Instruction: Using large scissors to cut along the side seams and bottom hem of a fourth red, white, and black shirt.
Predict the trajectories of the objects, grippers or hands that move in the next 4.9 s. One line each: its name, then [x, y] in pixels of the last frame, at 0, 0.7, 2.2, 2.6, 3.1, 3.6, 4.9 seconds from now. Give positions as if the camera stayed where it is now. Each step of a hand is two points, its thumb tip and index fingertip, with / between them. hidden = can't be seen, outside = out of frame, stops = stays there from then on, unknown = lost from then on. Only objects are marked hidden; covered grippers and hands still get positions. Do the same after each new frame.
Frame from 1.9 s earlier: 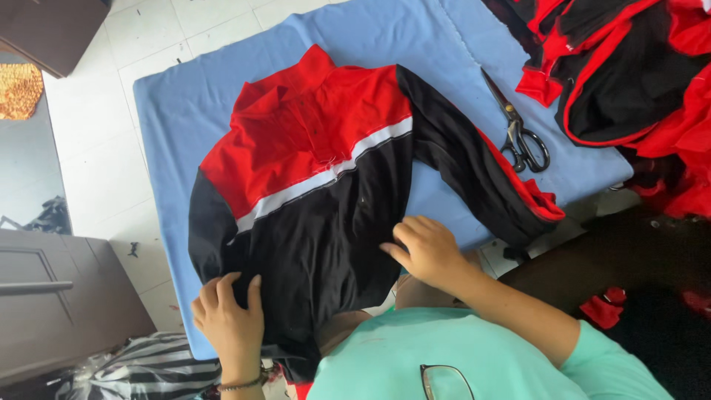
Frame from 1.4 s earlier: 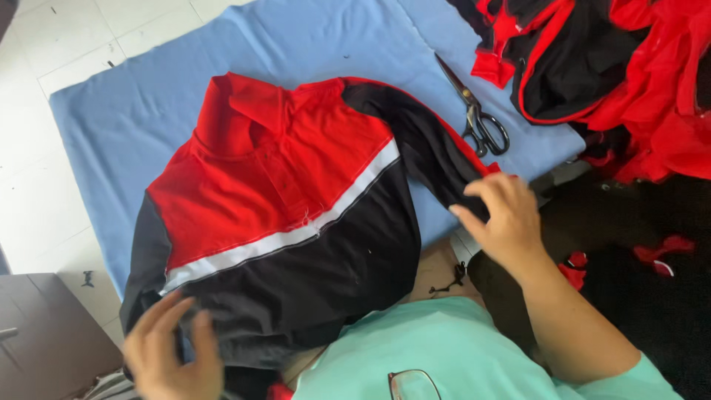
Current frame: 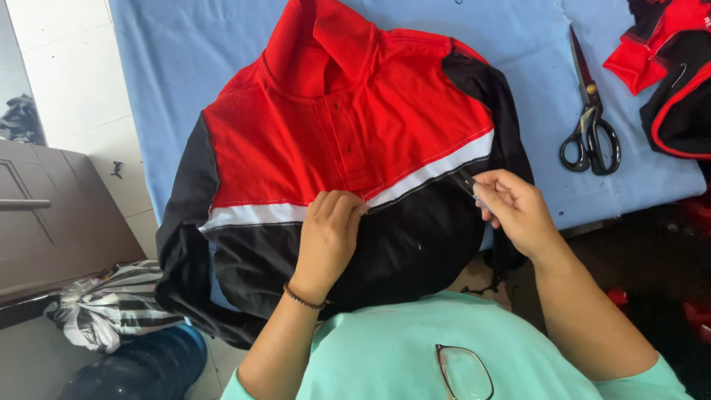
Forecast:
small black thread snips: [471, 187] [378, 212] [380, 193] [381, 197] [387, 196] [383, 190] [386, 245]
left hand: [366, 213]/[363, 215] [364, 213]/[359, 210] [360, 198]/[352, 194] [351, 205]/[350, 193] [345, 196]/[345, 198] [353, 194]/[353, 196] [351, 219]/[341, 195]
right hand: [481, 194]/[476, 188] [375, 228]/[376, 215] [375, 208]/[382, 196] [374, 214]/[382, 200] [380, 212]/[386, 197] [368, 203]/[373, 192] [376, 262]/[375, 238]

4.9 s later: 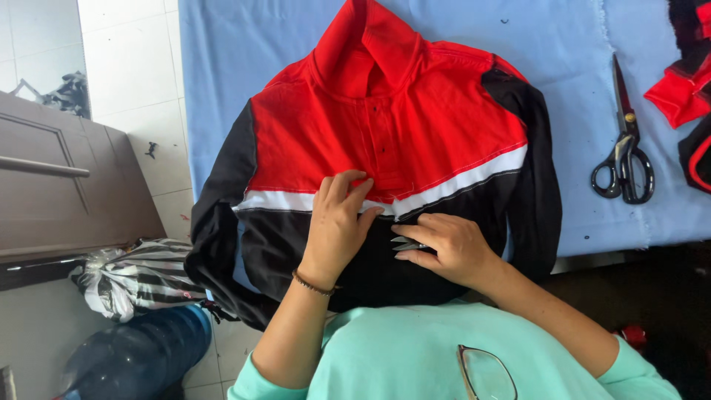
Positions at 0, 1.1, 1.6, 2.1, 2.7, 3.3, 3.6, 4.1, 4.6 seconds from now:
small black thread snips: [410, 244] [384, 190] [408, 198] [400, 192] [381, 204] [390, 206] [372, 164] [345, 168] [345, 169]
left hand: [380, 214]/[372, 190] [370, 200]/[365, 202] [379, 203]/[377, 209] [360, 194]/[357, 199] [308, 147]/[310, 149] [252, 77]/[253, 78] [140, 77]/[147, 76] [258, 86]/[258, 78] [255, 79]/[254, 85]
right hand: [399, 260]/[400, 237] [386, 201]/[388, 191] [404, 210]/[406, 199] [393, 205]/[395, 193] [378, 218]/[378, 206] [381, 221]/[382, 208] [357, 180]/[354, 170] [334, 183]/[334, 174] [333, 184]/[335, 174]

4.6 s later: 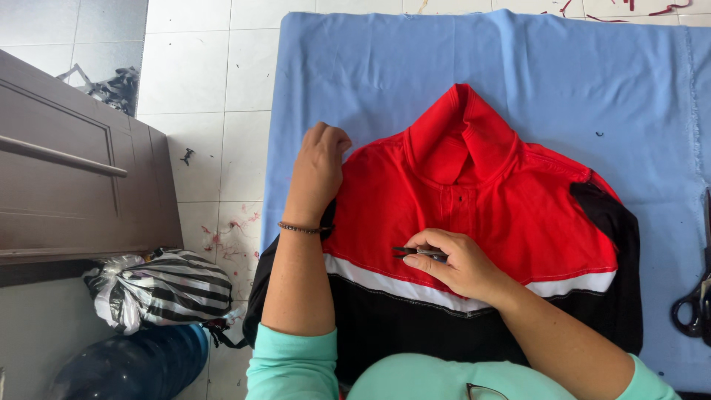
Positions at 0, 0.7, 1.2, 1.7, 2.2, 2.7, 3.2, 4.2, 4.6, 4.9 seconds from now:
red, white and black long-sleeved polo shirt: [450, 270] [449, 265] [449, 268] [458, 276] [448, 267] [451, 264] [455, 266] [457, 267] [467, 270] [467, 270]
small black thread snips: [422, 253] [376, 150] [429, 182] [613, 291] [478, 144] [547, 274] [514, 292] [515, 291] [518, 301] [510, 274]
left hand: [348, 146]/[344, 150] [343, 138]/[339, 143] [133, 180]/[101, 176] [448, 346]/[469, 310] [466, 338]/[475, 305] [494, 297]/[493, 289] [489, 284]/[479, 283] [490, 286]/[484, 287] [394, 238]/[406, 230] [463, 253]/[472, 245]
right hand: [409, 267]/[408, 254] [371, 165]/[377, 151] [427, 196]/[426, 184] [599, 287]/[589, 279] [483, 152]/[490, 145] [527, 273]/[526, 275] [509, 304]/[508, 289] [508, 299]/[502, 292] [512, 314]/[511, 302] [503, 288]/[505, 274]

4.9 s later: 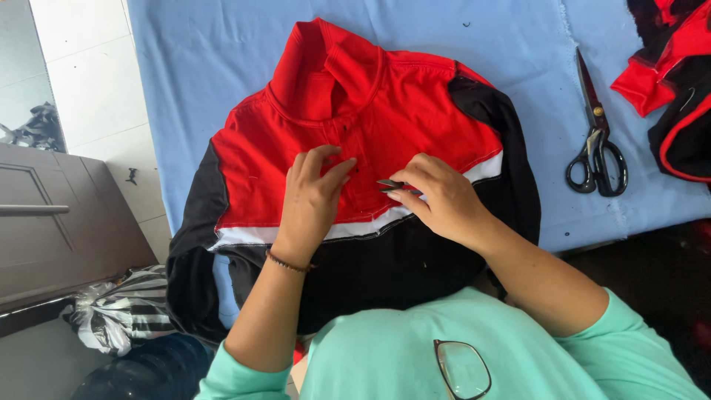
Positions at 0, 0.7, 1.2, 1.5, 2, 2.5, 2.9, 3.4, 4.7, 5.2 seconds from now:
red, white and black long-sleeved polo shirt: [358, 194] [349, 192] [347, 193] [347, 191] [349, 193] [350, 193] [349, 193] [351, 192] [360, 194] [379, 169]
small black thread snips: [398, 186] [375, 169] [376, 169] [374, 169] [374, 168] [375, 171] [376, 170] [375, 171] [378, 120] [385, 108]
left hand: [346, 178]/[352, 169] [351, 160]/[349, 164] [356, 164]/[344, 167] [353, 167]/[346, 169] [356, 162]/[345, 165] [355, 163]/[346, 165] [357, 166]/[345, 170] [343, 153]/[345, 156] [349, 143]/[335, 136] [342, 131]/[338, 126]
right hand: [394, 200]/[394, 187] [373, 182]/[374, 172] [374, 182]/[375, 172] [372, 184]/[374, 173] [371, 180]/[373, 173] [368, 181]/[371, 176] [373, 183]/[374, 175] [370, 183]/[372, 176] [366, 131]/[367, 123] [370, 116]/[370, 108]

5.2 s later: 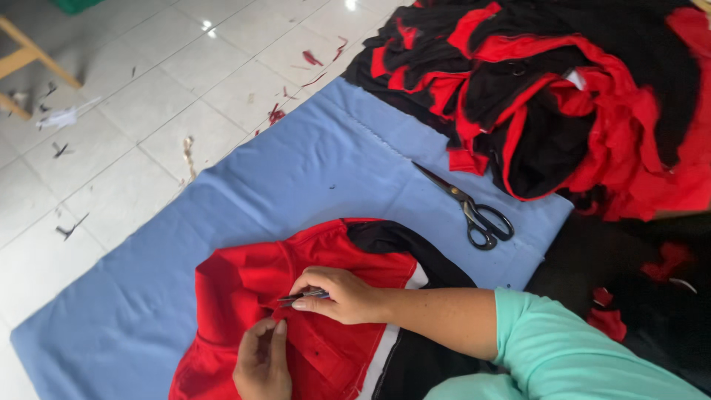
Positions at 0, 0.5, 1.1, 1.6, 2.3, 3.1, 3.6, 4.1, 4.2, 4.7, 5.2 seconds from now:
red, white and black long-sleeved polo shirt: [333, 339] [329, 338] [331, 338] [321, 368] [316, 383] [304, 396] outside [324, 338] outside outside outside
small black thread snips: [306, 296] [288, 303] [288, 312] [295, 289] [275, 317] [325, 210] [284, 280] [589, 196] outside outside outside
left hand: [281, 331]/[276, 328] [283, 332]/[272, 323] [285, 334]/[278, 327] [278, 333]/[273, 327] [279, 333]/[277, 325] [308, 341]/[292, 317] [346, 396]/[322, 376] unknown
right hand: [298, 311]/[293, 303] [275, 335]/[276, 321] [284, 316]/[283, 318] [289, 308]/[279, 287] [280, 320]/[279, 318] [309, 229]/[311, 232] [303, 290]/[268, 285] [503, 217]/[458, 213] [508, 360]/[457, 335] outside outside

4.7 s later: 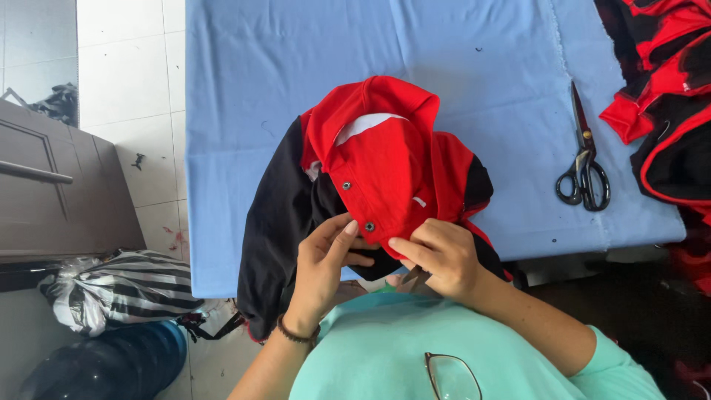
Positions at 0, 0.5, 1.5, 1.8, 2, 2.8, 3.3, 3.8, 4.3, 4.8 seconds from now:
red, white and black long-sleeved polo shirt: [361, 194] [357, 186] [354, 188] [353, 185] [355, 183] [355, 180] [358, 181] [361, 188] [366, 189] [362, 194]
small black thread snips: [416, 276] [392, 231] [391, 232] [384, 231] [383, 242] [379, 200] [375, 203] [381, 279] [422, 130] [410, 132]
left hand: [356, 231]/[361, 220] [366, 230]/[376, 228] [367, 236]/[378, 235] [366, 235]/[373, 226] [348, 201]/[343, 184] [363, 206]/[366, 194] [364, 210]/[367, 197] [353, 211]/[354, 204] [337, 150]/[331, 151] [316, 164]/[322, 166]
right hand: [395, 252]/[387, 247] [403, 243]/[397, 229] [392, 237]/[393, 231] [392, 236]/[393, 234] [387, 247]/[387, 242] [389, 212]/[383, 198] [391, 213]/[387, 204] [372, 279]/[380, 273] [407, 148]/[409, 127] [403, 149]/[394, 117]

